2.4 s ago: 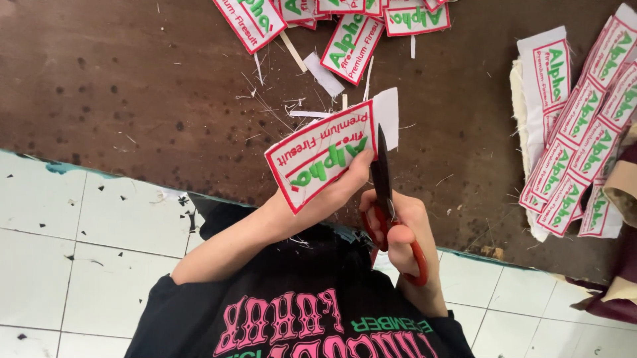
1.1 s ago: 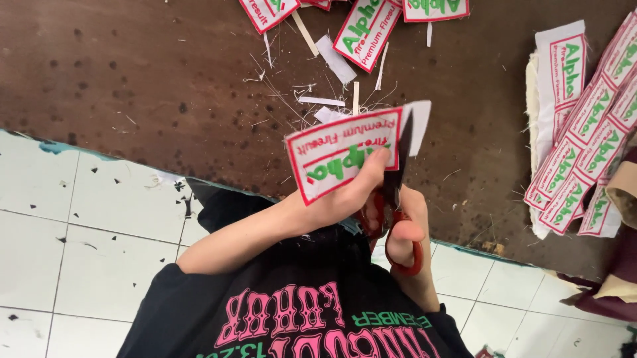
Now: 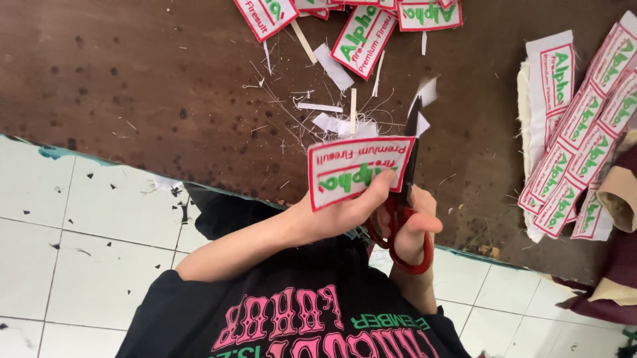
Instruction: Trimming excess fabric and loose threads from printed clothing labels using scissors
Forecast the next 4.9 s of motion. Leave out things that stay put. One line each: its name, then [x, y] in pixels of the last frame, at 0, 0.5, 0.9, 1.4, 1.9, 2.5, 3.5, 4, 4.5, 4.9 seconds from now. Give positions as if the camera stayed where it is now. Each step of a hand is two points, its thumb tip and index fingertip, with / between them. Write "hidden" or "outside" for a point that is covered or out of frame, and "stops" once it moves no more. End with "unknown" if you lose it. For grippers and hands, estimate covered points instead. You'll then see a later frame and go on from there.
red-handled scissors: [402, 194] [400, 204] [401, 202] [408, 197] [435, 197] [454, 216] [449, 208] [449, 206] [442, 204] [439, 203]
single Alpha fabric label: [358, 171] [351, 152] [355, 159] [346, 154] [375, 183] [391, 180] [390, 185] [389, 186] [384, 188] [383, 191]
left hand: [390, 165]/[392, 175] [388, 163]/[398, 172] [391, 181]/[391, 178] [397, 191]/[399, 183] [364, 206]/[399, 169] [401, 163]/[413, 167] [396, 166]/[405, 174] [398, 165]/[403, 173] [386, 169]/[389, 178] [386, 173]/[387, 182]
right hand: [438, 232]/[384, 223] [428, 248]/[357, 205] [430, 249]/[377, 220] [442, 243]/[370, 196] [407, 192]/[398, 196] [417, 244]/[450, 186] [410, 246]/[453, 193] [409, 249]/[445, 189] [403, 244]/[442, 188] [401, 250]/[436, 185]

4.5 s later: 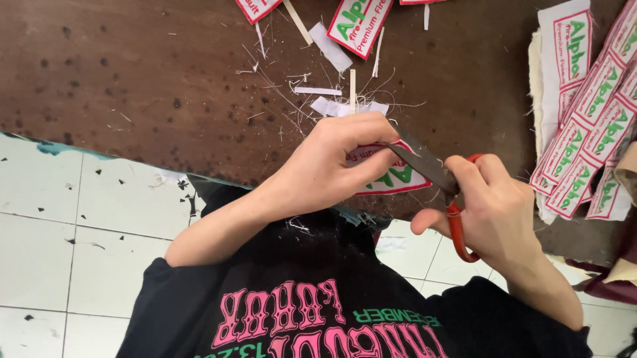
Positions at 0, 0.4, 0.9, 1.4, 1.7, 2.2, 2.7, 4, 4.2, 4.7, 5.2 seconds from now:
red-handled scissors: [450, 186] [446, 185] [444, 184] [445, 181] [463, 159] [452, 140] [466, 119] [428, 176] [430, 176] [422, 179] [427, 159]
single Alpha fabric label: [386, 170] [385, 173] [382, 175] [384, 171] [395, 170] [385, 113] [384, 159] [376, 129] [372, 126] [377, 133] [373, 138]
left hand: [388, 150]/[391, 159] [388, 154]/[390, 164] [385, 156]/[390, 167] [403, 150]/[400, 156] [402, 137]/[400, 134] [394, 143]/[393, 135] [425, 169]/[426, 173] [392, 123]/[396, 124] [388, 120]/[391, 117] [390, 131]/[393, 129] [388, 134]/[389, 134]
right hand: [409, 228]/[450, 169] [407, 234]/[443, 166] [404, 238]/[444, 164] [417, 221]/[435, 162] [422, 161]/[443, 189] [416, 148]/[415, 175] [438, 126]/[424, 134] [427, 222]/[415, 194] [449, 237]/[408, 202] [427, 227]/[404, 192] [453, 210]/[398, 179]

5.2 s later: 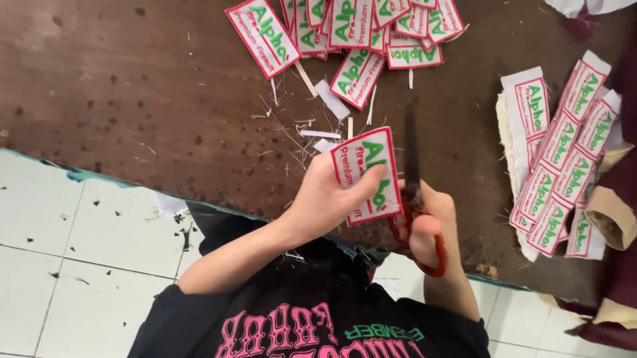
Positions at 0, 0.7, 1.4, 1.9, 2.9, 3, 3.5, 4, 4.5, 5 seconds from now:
red-handled scissors: [413, 194] [446, 258] [452, 268] [446, 269] [441, 250] [433, 246] [416, 230] [422, 212] [414, 223] [411, 220]
single Alpha fabric label: [367, 176] [364, 87] [360, 6] [360, 6] [360, 6] [360, 6] [360, 6] hidden hidden hidden
strip of joined Alpha labels: [560, 139] [560, 139] [551, 155] [552, 151] [417, 202] [387, 190] [338, 159] [345, 150] [344, 164] [336, 164]
Alpha fabric label with white end margin: hidden hidden hidden hidden [474, 185] [453, 174] [430, 159] [426, 144] [411, 134] [406, 135]
left hand: [380, 173]/[381, 172] [449, 60]/[468, 3] [523, 164]/[529, 164] [529, 164]/[529, 163] [370, 186]/[384, 123] [398, 196]/[405, 140] [384, 191]/[387, 164] [377, 185]/[375, 170] [394, 184]/[384, 167] [400, 177]/[390, 169]
right hand: [436, 235]/[389, 212] [450, 258]/[422, 259] [461, 285]/[437, 272] [449, 283]/[430, 271] [485, 274]/[399, 251] [470, 265]/[390, 247] [441, 244]/[381, 226] [448, 234]/[387, 211] [440, 262]/[383, 222] [437, 258]/[378, 219]

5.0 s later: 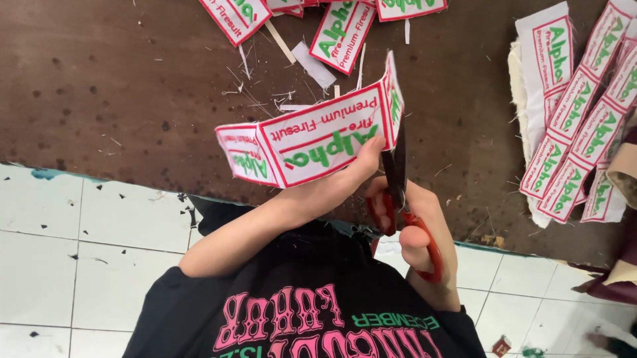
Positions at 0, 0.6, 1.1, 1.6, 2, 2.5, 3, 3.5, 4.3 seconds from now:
red-handled scissors: [398, 201] [397, 201] [397, 199] [391, 198] [393, 194] [395, 191] [391, 188] [405, 185] [450, 208]
strip of joined Alpha labels: [311, 141] [311, 143] [319, 148] [320, 137] [324, 139] [325, 144] [319, 144] [277, 112] [274, 93]
Alpha fabric label with white end margin: [393, 99] [387, 98] [396, 97] [396, 68] [421, 83] [436, 99] [432, 110] [386, 130] [419, 118]
left hand: [387, 151]/[377, 142] [381, 155]/[372, 147] [388, 156]/[379, 150] [388, 147]/[379, 146] [390, 152]/[380, 151] [391, 153]/[382, 155] [385, 153]/[377, 149] [330, 109]/[348, 120] [406, 132]/[398, 117]
right hand: [423, 249]/[365, 199] [418, 253]/[368, 200] [424, 249]/[374, 218] [419, 243]/[367, 214] [417, 238]/[367, 208] [421, 235]/[366, 204] [417, 233]/[370, 213] [455, 216]/[370, 182] [500, 249]/[411, 196]

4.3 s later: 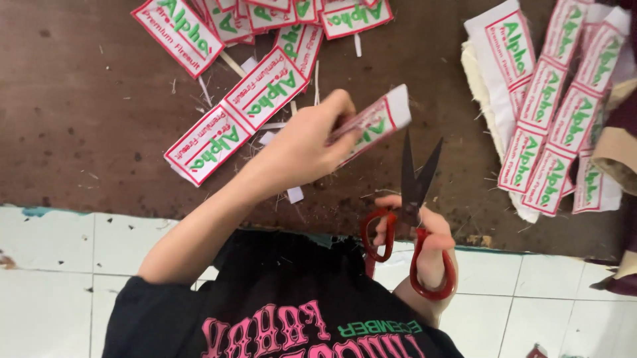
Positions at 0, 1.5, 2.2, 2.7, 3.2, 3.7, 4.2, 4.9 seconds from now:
red-handled scissors: [411, 211] [349, 212] [353, 212] [348, 206] [349, 207] [349, 205] stops
Alpha fabric label with white end margin: [368, 126] [281, 148] [296, 155] [291, 154] [292, 157] [299, 163] [301, 167] [307, 178]
left hand: [359, 141]/[351, 128] [314, 144]/[318, 169] [340, 160]/[335, 158] [340, 163]/[337, 162] [340, 163]/[337, 162] [341, 172]/[340, 170] [343, 177]/[344, 175] [348, 188]/[348, 185]
right hand: [456, 248]/[379, 202] [363, 268]/[325, 202] [361, 264]/[329, 204] [350, 248]/[327, 208] [359, 243]/[333, 212] [363, 251]/[338, 227] [369, 245]/[344, 229] [373, 248]/[339, 221]

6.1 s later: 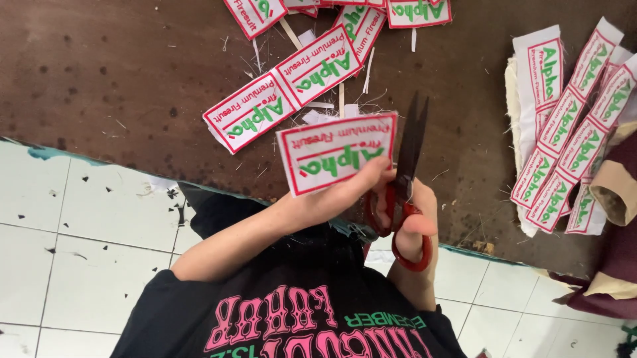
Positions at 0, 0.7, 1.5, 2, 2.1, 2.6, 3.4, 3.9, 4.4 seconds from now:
red-handled scissors: [403, 189] [390, 205] [409, 183] [405, 203] [398, 207] [397, 212] [391, 211] [386, 203] [388, 203]
Alpha fabric label with white end margin: [336, 152] [326, 148] [349, 178] [331, 121] [332, 120] [347, 133] [348, 143] [344, 131] [353, 142]
left hand: [389, 181]/[389, 180] [380, 185]/[383, 185] [355, 212]/[359, 216] [367, 150]/[369, 162] [370, 150]/[371, 161] [379, 161]/[373, 165] [374, 159]/[369, 172] [370, 148]/[363, 168] [373, 155]/[363, 171]
right hand: [432, 237]/[376, 204] [404, 249]/[361, 204] [386, 181]/[378, 184] [423, 238]/[374, 203] [413, 240]/[368, 207] [408, 244]/[374, 219] [405, 247]/[360, 213] [396, 233]/[368, 216] [404, 239]/[372, 221]

